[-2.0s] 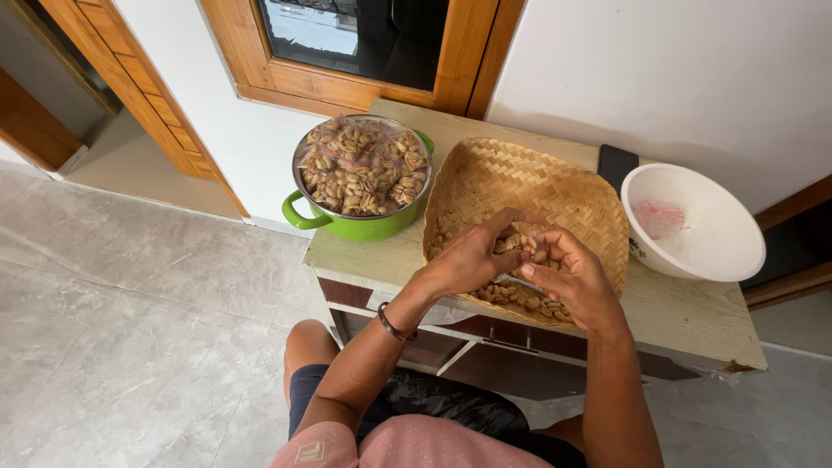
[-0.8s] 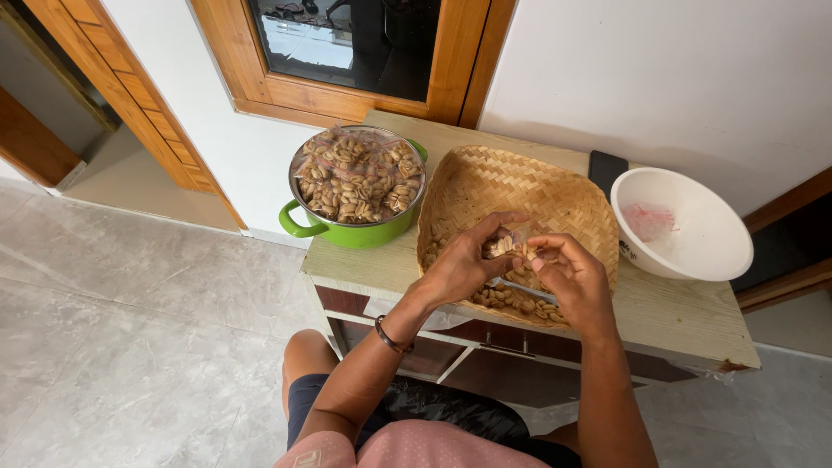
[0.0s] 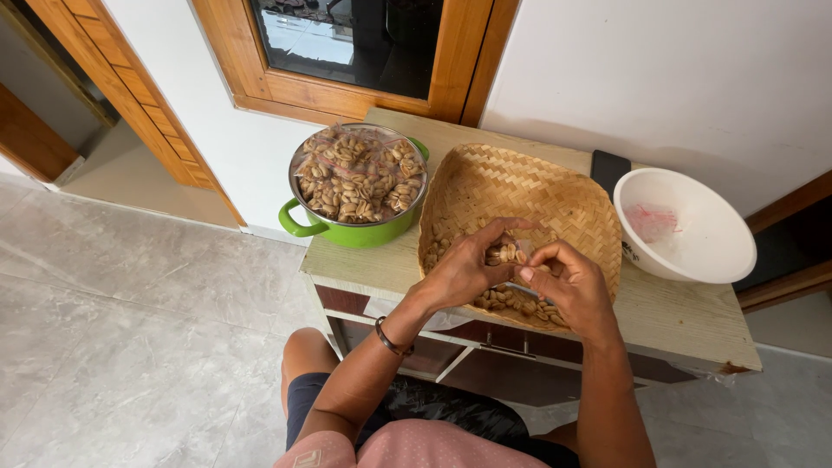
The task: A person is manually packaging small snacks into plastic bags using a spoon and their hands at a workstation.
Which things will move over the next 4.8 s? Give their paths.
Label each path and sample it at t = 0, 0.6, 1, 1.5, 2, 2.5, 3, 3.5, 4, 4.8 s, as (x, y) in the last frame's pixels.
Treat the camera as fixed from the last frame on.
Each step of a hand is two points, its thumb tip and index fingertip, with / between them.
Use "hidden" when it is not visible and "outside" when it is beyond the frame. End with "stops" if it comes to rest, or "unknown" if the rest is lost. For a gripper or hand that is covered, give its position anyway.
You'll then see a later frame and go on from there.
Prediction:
small clear plastic bag of snacks: (508, 254) (511, 253) (522, 255) (516, 254) (518, 259) (515, 263) (520, 253) (525, 250) (528, 259) (523, 255)
left hand: (522, 271)/(533, 221) (525, 276)/(527, 220) (517, 243)/(516, 214) (517, 256)/(518, 251) (519, 250)/(523, 243) (521, 249)/(522, 250) (528, 260)/(527, 249) (523, 260)/(524, 248) (527, 278)/(531, 253) (536, 275)/(537, 254)
right hand: (523, 274)/(532, 266) (533, 258)/(536, 255) (537, 254)/(539, 254) (535, 243)/(534, 246) (533, 246)/(534, 245) (527, 252)/(528, 250) (537, 250)/(539, 244) (538, 244)/(540, 233) (552, 244)/(547, 244) (537, 243)/(534, 248)

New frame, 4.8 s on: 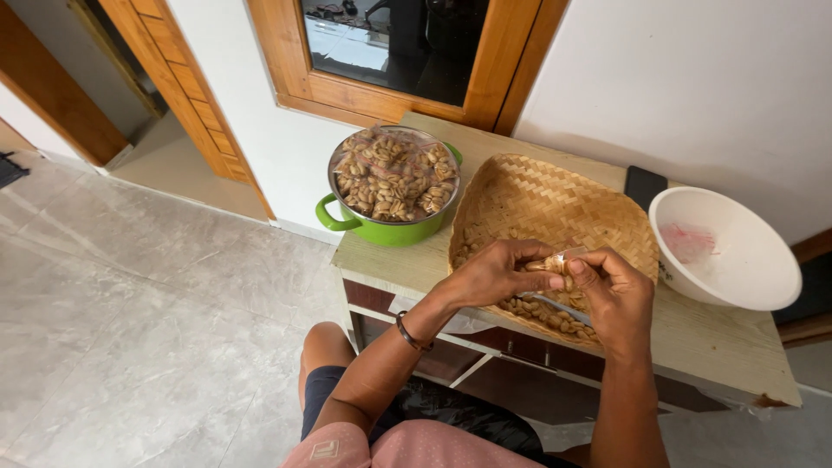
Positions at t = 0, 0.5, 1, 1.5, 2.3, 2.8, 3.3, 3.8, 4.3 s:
small clear plastic bag of snacks: (556, 268) (379, 140) (412, 149) hidden hidden hidden hidden hidden hidden
left hand: (569, 289)/(571, 268) (388, 145)/(371, 112) (410, 124)/(416, 128) (454, 132)/(443, 96) (458, 163)/(442, 150) (456, 160)/(439, 149) (456, 155)/(439, 148) (453, 149)/(437, 144) (456, 143)/(437, 141)
right hand: (572, 257)/(568, 262) (722, 288)/(730, 272) (695, 326)/(698, 314) (690, 328)/(690, 317) (684, 330)/(683, 318) (687, 339)/(677, 326) (685, 342)/(678, 325) (686, 334)/(677, 321) (788, 293)/(794, 280)

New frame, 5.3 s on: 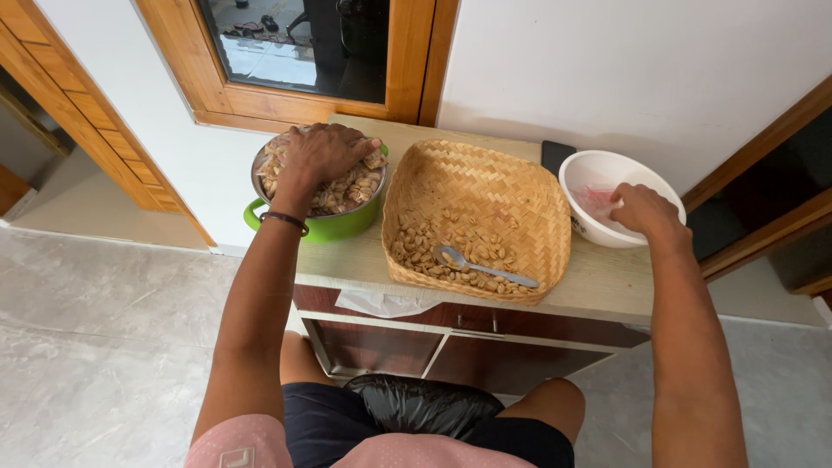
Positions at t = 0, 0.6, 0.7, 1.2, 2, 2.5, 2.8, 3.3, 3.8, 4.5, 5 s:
small clear plastic zip bag: hidden (610, 198) (611, 194) (554, 195) (501, 239) (501, 247) (501, 254) (500, 256) (492, 262) stops
left hand: (382, 137)/(364, 140) (379, 139)/(361, 149) (380, 140)/(361, 150) (387, 129)/(385, 109) (503, 261)/(494, 213) (497, 267)/(496, 219) (496, 273)/(503, 219) (497, 275)/(504, 224) (498, 286)/(501, 230) (511, 280)/(502, 240) (511, 285)/(513, 266)
right hand: (607, 214)/(616, 201) (637, 196)/(629, 190) (647, 189)/(637, 190) (569, 190)/(567, 197) (509, 229)/(503, 249) (518, 231)/(505, 246) (503, 244)/(497, 253) (508, 240)/(501, 253) (498, 259)/(495, 264) (509, 251)/(507, 259) (501, 286)/(494, 270)

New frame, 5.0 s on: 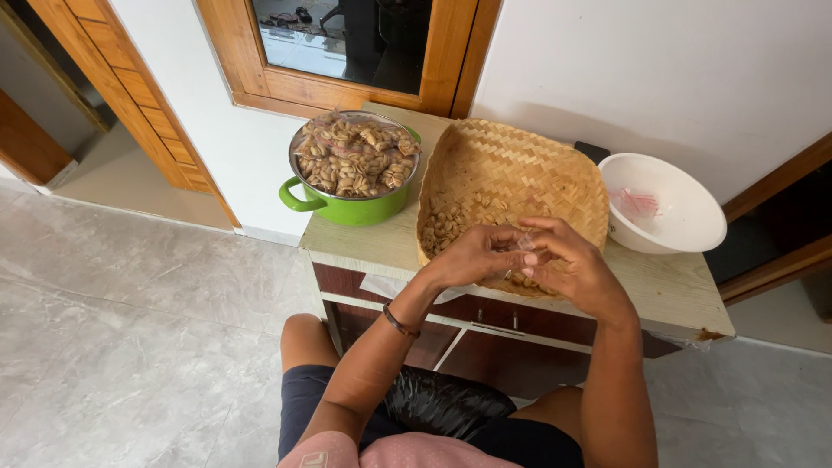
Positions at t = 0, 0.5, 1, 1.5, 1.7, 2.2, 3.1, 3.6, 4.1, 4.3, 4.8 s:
small clear plastic zip bag: (524, 244) (531, 241) (524, 247) (532, 248) (531, 250) (527, 251) (462, 191) (462, 196) (465, 197) stops
metal spoon: (530, 265) (530, 265) (530, 265) (530, 265) (530, 265) (530, 265) (530, 265) (499, 235) (489, 246) (533, 220) (573, 230)
left hand: (535, 266)/(538, 249) (511, 246)/(516, 248) (532, 267)/(536, 208) (537, 268)/(539, 224) (536, 261)/(536, 223) (530, 264)/(533, 224) (482, 209)/(475, 164) (485, 214)/(476, 172) (482, 212)/(476, 175) (484, 214)/(476, 176) (491, 215)/(483, 178)
right hand: (524, 268)/(518, 251) (552, 232)/(549, 246) (544, 231)/(543, 251) (556, 221)/(532, 249) (559, 223)/(534, 245) (560, 225)/(530, 246) (518, 241)/(515, 237) (544, 248)/(533, 247) (530, 247)/(516, 247) (572, 230)/(560, 227) (606, 229)/(599, 234)

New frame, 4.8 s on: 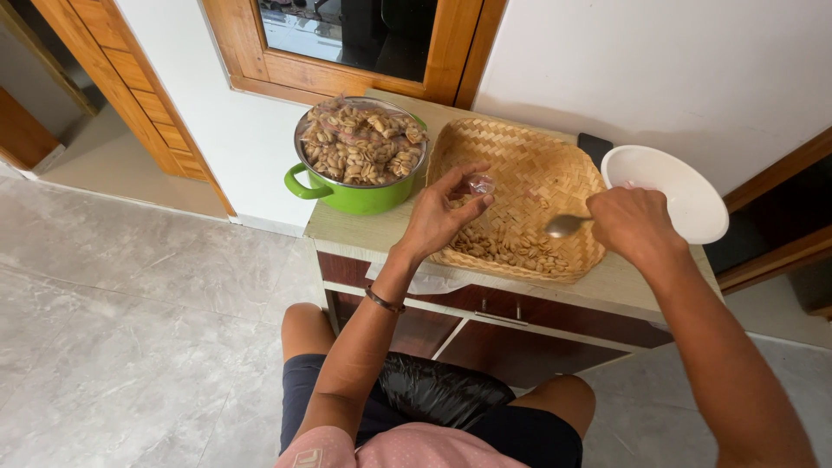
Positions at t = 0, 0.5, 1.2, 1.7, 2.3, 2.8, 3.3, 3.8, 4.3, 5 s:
small clear plastic zip bag: (477, 187) (474, 185) (475, 189) (472, 197) (472, 197) (499, 205) (494, 209) (491, 207) (493, 208) (473, 191)
metal spoon: (585, 218) (511, 231) (494, 239) (529, 211) (537, 217) (523, 167) (519, 164) (521, 160) (522, 166) (507, 218)
left hand: (496, 204)/(489, 167) (494, 202)/(489, 165) (489, 203)/(480, 156) (483, 218)/(484, 169) (485, 214)/(490, 163) (498, 226)/(508, 174) (502, 232)/(496, 183) (503, 224)/(495, 182) (500, 224)/(497, 184) (493, 207)/(474, 165)
right hand: (607, 220)/(600, 225) (539, 226)/(531, 235) (520, 240)/(510, 240) (551, 227)/(545, 221) (556, 227)/(552, 223) (506, 201)/(510, 211) (508, 200)/(509, 203) (508, 198)/(507, 202) (512, 202)/(511, 205) (519, 232)/(505, 227)

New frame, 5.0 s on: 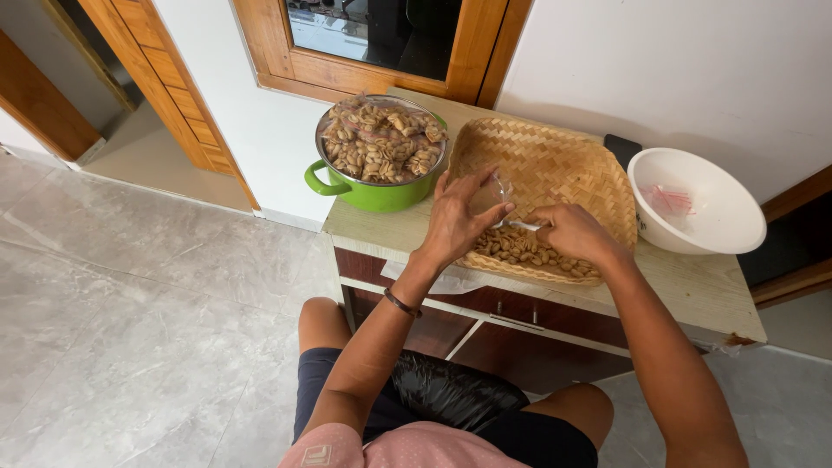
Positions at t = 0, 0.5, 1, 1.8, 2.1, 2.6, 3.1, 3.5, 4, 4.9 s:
metal spoon: (526, 226) (568, 226) (526, 249) (546, 219) (581, 206) (575, 178) (561, 170) (563, 192) (540, 213) (556, 173)
right hand: (540, 237)/(526, 231) (591, 233)/(581, 233) (541, 252)/(527, 253) (579, 200)/(568, 198) (642, 185)/(623, 190) (626, 139)/(608, 154) (613, 123)/(597, 141) (617, 168)/(600, 170) (574, 186)/(559, 193) (601, 129)/(582, 147)

